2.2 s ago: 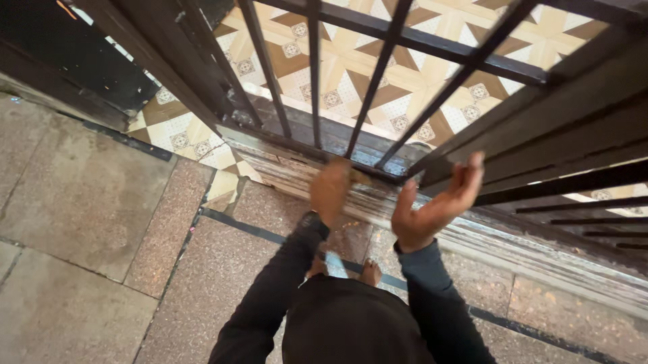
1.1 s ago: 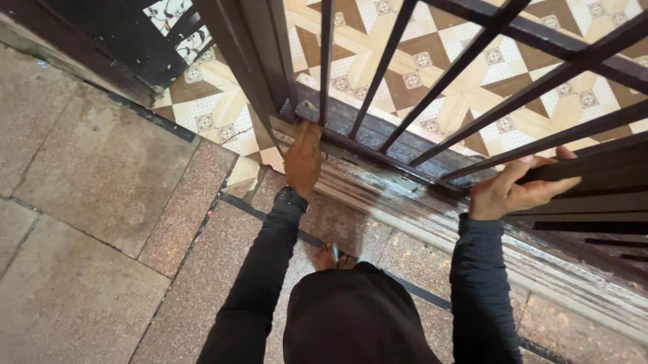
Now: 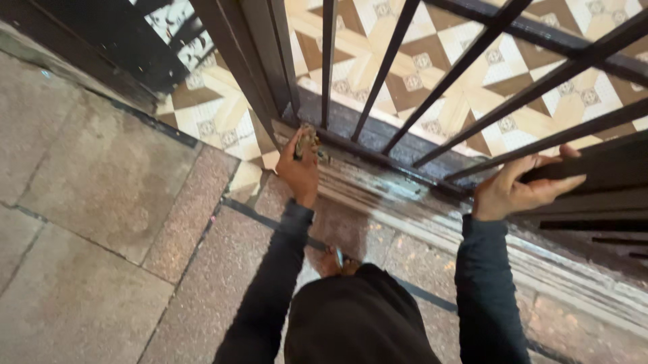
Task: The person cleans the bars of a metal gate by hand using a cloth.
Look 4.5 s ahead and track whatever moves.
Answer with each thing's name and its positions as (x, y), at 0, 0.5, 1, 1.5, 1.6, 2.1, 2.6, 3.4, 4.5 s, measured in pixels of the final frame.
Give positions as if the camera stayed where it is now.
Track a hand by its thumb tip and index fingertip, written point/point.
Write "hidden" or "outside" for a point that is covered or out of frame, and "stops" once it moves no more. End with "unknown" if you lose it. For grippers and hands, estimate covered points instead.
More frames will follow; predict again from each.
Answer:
multicolored patterned cloth: (307, 143) (306, 126) (318, 134) (333, 60) (341, 41) (338, 101) (318, 14) (312, 90) (305, 100)
left hand: (306, 141)/(302, 130) (310, 122)/(304, 111) (325, 128)/(320, 118) (309, 51)/(316, 28) (310, 45)/(317, 11) (339, 92)/(334, 73) (342, 3)/outside (324, 82)/(321, 82) (317, 99)/(313, 94)
right hand: (537, 165)/(564, 152) (532, 160)/(558, 149) (528, 159)/(560, 148) (523, 152)/(557, 142) (523, 151)/(558, 141) (523, 160)/(580, 148) (446, 129)/(494, 117) (444, 95)/(433, 105) (439, 88)/(430, 104)

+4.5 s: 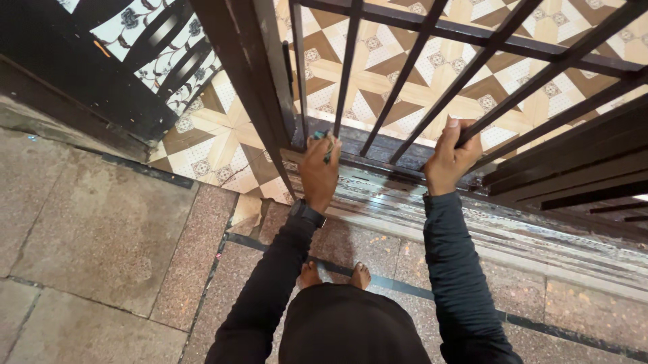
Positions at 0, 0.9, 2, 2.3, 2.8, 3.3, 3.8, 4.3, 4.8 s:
multicolored patterned cloth: (325, 145) (288, 105) (291, 43) (293, 33) (301, 117) (396, 159) (435, 85) (418, 114) (380, 145)
left hand: (336, 142)/(332, 138) (307, 108)/(304, 97) (307, 27)/(297, 36) (302, 29)/(283, 12) (306, 113)/(302, 109) (397, 166)/(400, 150) (428, 39)/(439, 4) (412, 37)/outside (405, 30)/outside
right hand: (457, 119)/(449, 133) (459, 126)/(450, 137) (457, 128)/(447, 139) (456, 128)/(447, 138) (444, 130)/(447, 135) (404, 164)/(414, 148) (418, 95)/(441, 70) (408, 111)/(428, 100) (377, 145)/(384, 138)

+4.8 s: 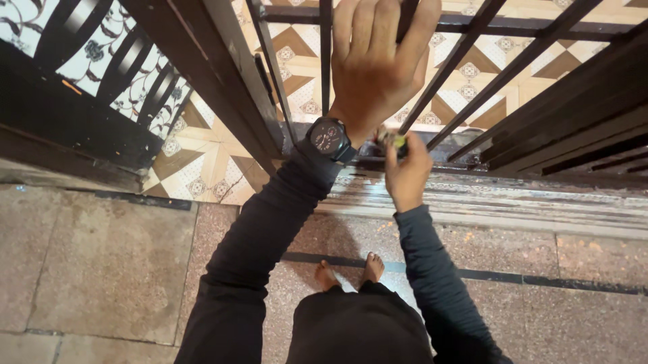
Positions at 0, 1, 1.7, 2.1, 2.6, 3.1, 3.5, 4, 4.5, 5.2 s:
multicolored patterned cloth: (393, 141) (459, 123) (469, 110) (458, 143) (519, 105) (582, 75) (485, 140) (506, 136) (641, 58) (597, 78)
left hand: (407, 28)/outside (406, 21)/outside (403, 21)/outside (394, 23)/outside (390, 20)/outside (385, 21)/outside (390, 20)/outside (385, 26)/outside (385, 25)/outside (393, 19)/outside
right hand: (390, 141)/(396, 133) (456, 124)/(462, 105) (466, 117)/(465, 101) (460, 144)/(466, 123) (516, 91)/(526, 100) (575, 61)/(602, 63) (480, 131)/(491, 133) (496, 128)/(514, 125) (623, 50)/(637, 41) (576, 65)/(596, 68)

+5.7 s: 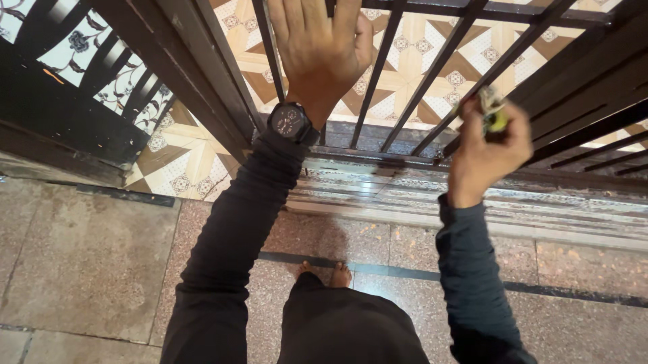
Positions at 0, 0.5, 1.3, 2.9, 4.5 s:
multicolored patterned cloth: (490, 110) (482, 113) (484, 78) (421, 122) (439, 68)
left hand: (345, 10)/outside (360, 6)/outside (361, 7)/outside (353, 11)/outside (351, 17)/(348, 3)
right hand: (482, 100)/(487, 97) (471, 101)/(479, 107) (472, 76)/(488, 66) (417, 117)/(413, 113) (441, 67)/(447, 71)

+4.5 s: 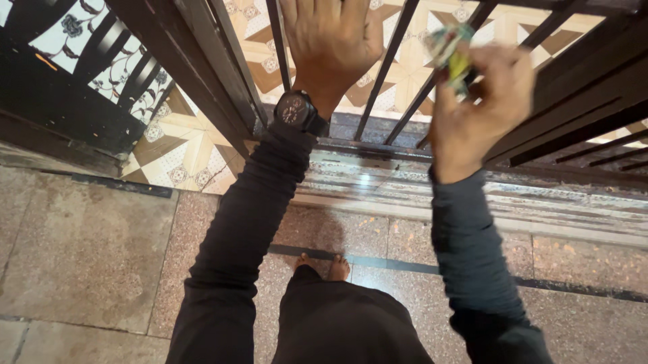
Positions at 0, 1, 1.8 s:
multicolored patterned cloth: (453, 59) (388, 134) (383, 124)
left hand: (360, 2)/outside (364, 19)/outside (367, 15)/outside
right hand: (454, 57)/(461, 62) (387, 141)/(397, 126) (385, 125)/(377, 131)

